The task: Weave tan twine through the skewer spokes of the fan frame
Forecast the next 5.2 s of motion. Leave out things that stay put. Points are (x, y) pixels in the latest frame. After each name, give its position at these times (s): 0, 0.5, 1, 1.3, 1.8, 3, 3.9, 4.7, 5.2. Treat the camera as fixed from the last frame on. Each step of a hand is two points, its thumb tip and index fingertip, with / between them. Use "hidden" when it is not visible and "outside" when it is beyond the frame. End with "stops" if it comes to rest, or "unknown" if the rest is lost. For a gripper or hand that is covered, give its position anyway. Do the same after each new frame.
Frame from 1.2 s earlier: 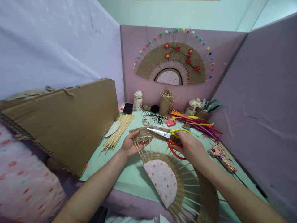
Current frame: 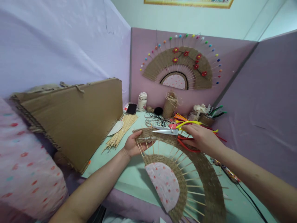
red and yellow handled scissors: (177, 133) (174, 129) (172, 129) (178, 125) (196, 133) hidden hidden hidden hidden
right hand: (182, 138)/(181, 130) (179, 133)/(178, 127) (177, 132)/(179, 129) (181, 131)/(182, 127) (195, 136)/(201, 137) (155, 126)/(156, 127) (157, 125)/(157, 126) (156, 128)/(157, 131) (155, 129)/(156, 131)

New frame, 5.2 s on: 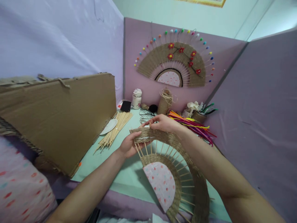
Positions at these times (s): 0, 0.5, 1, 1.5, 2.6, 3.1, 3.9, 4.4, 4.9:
woven twine and skewer fan frame: (174, 173) (174, 172) (174, 169) (169, 151) (134, 158) (132, 157) (130, 170) (129, 172) (129, 172)
small loose coil of tan twine: (143, 121) (143, 121) (143, 121) hidden hidden hidden (144, 121) (129, 106) (129, 89)
left hand: (142, 133)/(146, 123) (141, 132)/(145, 124) (141, 129)/(146, 127) (154, 139)/(155, 135) (134, 140)/(133, 140) (131, 140)/(131, 136) (130, 145)/(131, 141) (131, 144)/(132, 143) (131, 145)/(133, 143)
right hand: (150, 127)/(151, 129) (172, 123)/(168, 120) (178, 140)/(176, 139) (181, 124)/(181, 124) (204, 125)/(202, 128) (192, 133)/(189, 134) (149, 123)/(149, 124) (135, 106)/(132, 105) (132, 84)/(130, 89)

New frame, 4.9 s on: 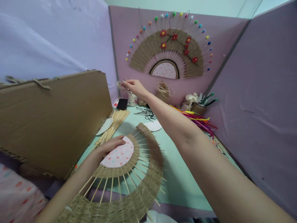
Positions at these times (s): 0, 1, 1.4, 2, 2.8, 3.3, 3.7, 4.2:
woven twine and skewer fan frame: (128, 170) (146, 155) (144, 158) (143, 157) (138, 162) stops
small loose coil of tan twine: (121, 85) (125, 113) stops
left hand: (127, 143)/(129, 141) (137, 133)/(137, 130) (135, 134)/(135, 130) (135, 134)/(133, 131) (132, 131)/(132, 131) (132, 131)/(132, 130) (133, 131)/(131, 128) (130, 133)/(130, 128)
right hand: (122, 80)/(122, 85) (178, 105)/(176, 105) (184, 105)/(182, 104) (186, 107)/(184, 105) (173, 104)/(175, 103) (177, 99)/(178, 95) (179, 98)/(179, 94) (182, 103)/(178, 100)

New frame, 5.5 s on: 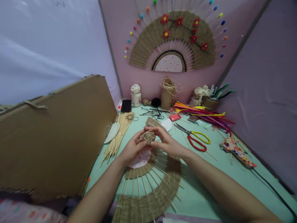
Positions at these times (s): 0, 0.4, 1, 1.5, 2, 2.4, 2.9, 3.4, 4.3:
small ball of tan twine: (149, 137) (149, 143) (142, 141) (146, 152) (139, 137) (139, 137) (144, 138) (148, 146) (154, 142)
left hand: (146, 141)/(148, 131) (153, 150)/(149, 137) (143, 139)/(145, 136) (145, 151)/(151, 148) (139, 135)/(136, 132) (136, 135)/(139, 131) (141, 138)/(143, 135) (148, 145)/(150, 140) (150, 145)/(151, 141)
right hand: (153, 142)/(150, 131) (156, 144)/(154, 143) (173, 130)/(175, 129) (183, 123)/(186, 124) (195, 120)/(199, 119) (197, 121)/(203, 118) (162, 139)/(161, 137) (154, 147)/(152, 144) (152, 148)/(153, 139)

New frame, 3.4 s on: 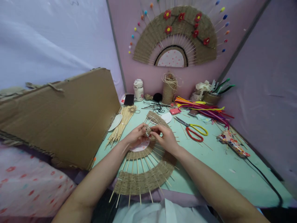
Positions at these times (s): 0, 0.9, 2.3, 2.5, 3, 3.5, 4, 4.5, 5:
small ball of tan twine: (147, 131) (152, 128) (213, 57) (192, 81) (175, 96) (191, 84) (164, 111) (144, 123) (153, 116)
left hand: (146, 130)/(149, 127) (149, 130)/(150, 129) (142, 124)/(144, 125) (141, 123)/(143, 124) (142, 124)/(144, 124) (142, 124)/(145, 125) (145, 126)/(149, 125) (141, 124)/(142, 116) (156, 121)/(156, 107)
right hand: (152, 132)/(151, 130) (150, 134)/(151, 126) (207, 63)/(215, 55) (191, 83)/(194, 79) (174, 97)/(174, 96) (189, 87)/(193, 80) (166, 116)/(167, 105) (151, 114)/(150, 113) (155, 110)/(153, 112)

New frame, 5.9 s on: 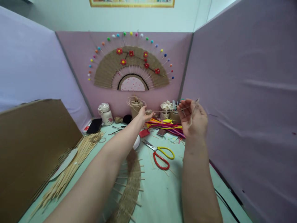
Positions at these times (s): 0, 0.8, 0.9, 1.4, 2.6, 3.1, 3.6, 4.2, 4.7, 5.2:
woven twine and skewer fan frame: (122, 185) (122, 185) (122, 185) (122, 185) (111, 190) (97, 206) (98, 210) (101, 206) (101, 208) (102, 209)
left hand: (147, 106)/(150, 110) (157, 118)/(161, 125) (157, 124)/(160, 128) (141, 134)/(140, 137) (123, 135)/(122, 137) (108, 129)/(117, 130) (108, 121)/(119, 122) (108, 120)/(118, 122) (107, 120)/(118, 121) (106, 126)/(118, 121)
right hand: (194, 101)/(189, 102) (161, 119)/(160, 123) (159, 119)/(159, 124) (149, 133)/(149, 124) (133, 137)/(132, 140) (123, 132)/(123, 135) (128, 129)/(127, 131) (131, 125)/(130, 126) (131, 127)/(130, 128) (124, 134)/(126, 131)

